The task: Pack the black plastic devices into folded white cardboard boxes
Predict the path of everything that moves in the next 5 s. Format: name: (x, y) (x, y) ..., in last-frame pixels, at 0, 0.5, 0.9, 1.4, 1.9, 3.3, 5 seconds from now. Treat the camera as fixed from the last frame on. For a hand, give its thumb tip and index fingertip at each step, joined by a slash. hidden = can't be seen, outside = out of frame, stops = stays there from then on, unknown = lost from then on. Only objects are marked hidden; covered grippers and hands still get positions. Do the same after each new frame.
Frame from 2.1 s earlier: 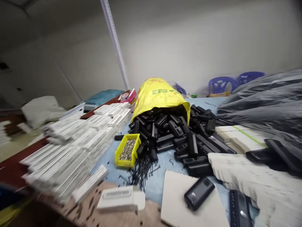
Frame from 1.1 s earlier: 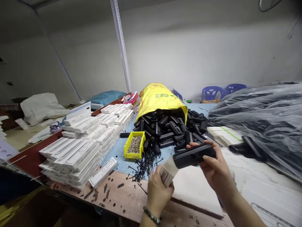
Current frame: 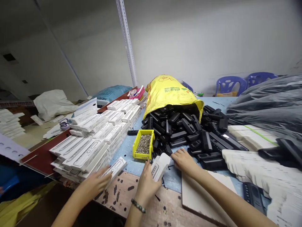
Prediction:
white cardboard box: (159, 168) (156, 172) (166, 176) (170, 183) (170, 185) hidden hidden
black plastic device: (215, 165) (215, 165) (215, 165) (215, 165) (215, 165) (205, 164) (162, 146)
small yellow bin of screws: (143, 144) (143, 144) (143, 144) (143, 144) (143, 144) (143, 144) (154, 147)
left hand: (157, 179)/(153, 166) (157, 179)/(152, 159) (170, 189)/(160, 162) (171, 189)/(168, 168) (176, 190)/(171, 171) unknown
right hand: (175, 160)/(173, 162) (179, 155)/(178, 158) (177, 163)/(171, 148) (175, 176)/(167, 168) (174, 187)/(169, 178) (198, 164)/(200, 161) (159, 154)/(162, 146)

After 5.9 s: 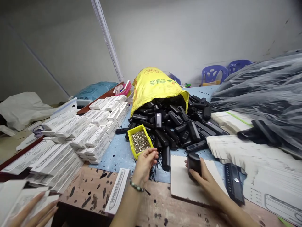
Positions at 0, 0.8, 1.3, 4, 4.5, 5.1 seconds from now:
black plastic device: (194, 165) (199, 170) (198, 170) (189, 162) stops
white cardboard box: hidden hidden hidden (270, 177) (262, 151) (177, 182)
left hand: (157, 150)/(156, 150) (174, 171)/(171, 171) (170, 172)/(167, 171) unknown
right hand: (190, 167)/(189, 159) (204, 158)/(201, 156) (200, 179)/(198, 166) (292, 194)/(276, 163) (296, 166)/(273, 159) (208, 172)/(198, 163)

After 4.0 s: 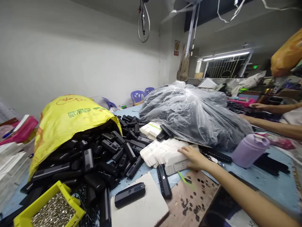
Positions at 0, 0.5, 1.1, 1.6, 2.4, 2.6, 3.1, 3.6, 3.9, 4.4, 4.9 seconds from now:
black plastic device: (130, 195) (130, 195) (130, 195) (130, 195) (130, 195) (130, 195) (126, 201) hidden hidden hidden hidden
white cardboard box: (179, 164) (168, 155) outside hidden outside outside outside outside outside outside outside
right hand: (188, 169)/(178, 153) (175, 157)/(170, 157) (135, 207)/(128, 202) outside/(112, 214) outside (121, 222)/(117, 219) (122, 202)/(119, 182) unknown

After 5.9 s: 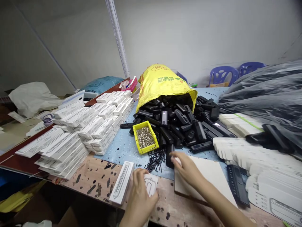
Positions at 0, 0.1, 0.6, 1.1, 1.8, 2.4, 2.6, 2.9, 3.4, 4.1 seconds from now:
white cardboard box: (150, 186) (141, 185) (125, 181) stops
black plastic device: (170, 155) (170, 157) (171, 155) (194, 153) (205, 165) (207, 166) (209, 166) (209, 173) (199, 161) (184, 151)
white cardboard box: hidden hidden hidden hidden hidden hidden hidden hidden outside (259, 163)
left hand: (153, 187)/(149, 174) (145, 182)/(141, 170) (147, 144)/(149, 141) (152, 136)/(151, 137) (179, 165)/(174, 165) (183, 165)/(181, 166) (187, 167)/(185, 169) (186, 174)/(184, 174) (188, 172)/(188, 155) (219, 182)/(202, 159)
right hand: (169, 162)/(167, 159) (168, 155)/(171, 148) (170, 146)/(176, 138) (192, 153)/(189, 144) (212, 154)/(214, 153) (215, 155)/(220, 158) (214, 156)/(219, 158) (213, 168)/(219, 167) (225, 169)/(222, 155) (264, 182)/(264, 177)

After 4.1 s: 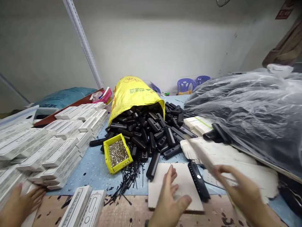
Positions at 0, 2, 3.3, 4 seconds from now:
white cardboard box: (209, 161) (139, 210) (141, 186) (140, 195)
right hand: (215, 178)/(215, 172) (150, 168)/(143, 166) (150, 171)/(152, 175) (148, 175)/(147, 156)

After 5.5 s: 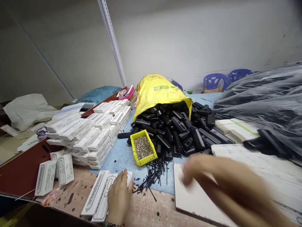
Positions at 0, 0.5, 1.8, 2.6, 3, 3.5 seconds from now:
white cardboard box: (127, 180) (120, 192) stops
black plastic device: hidden (174, 145) (198, 169) (202, 174) (202, 172) (203, 178)
left hand: (130, 181)/(125, 170) (149, 147)/(150, 147) (172, 173)/(169, 174) (176, 175)/(174, 176) (180, 177)/(179, 180) (173, 179)/(171, 173)

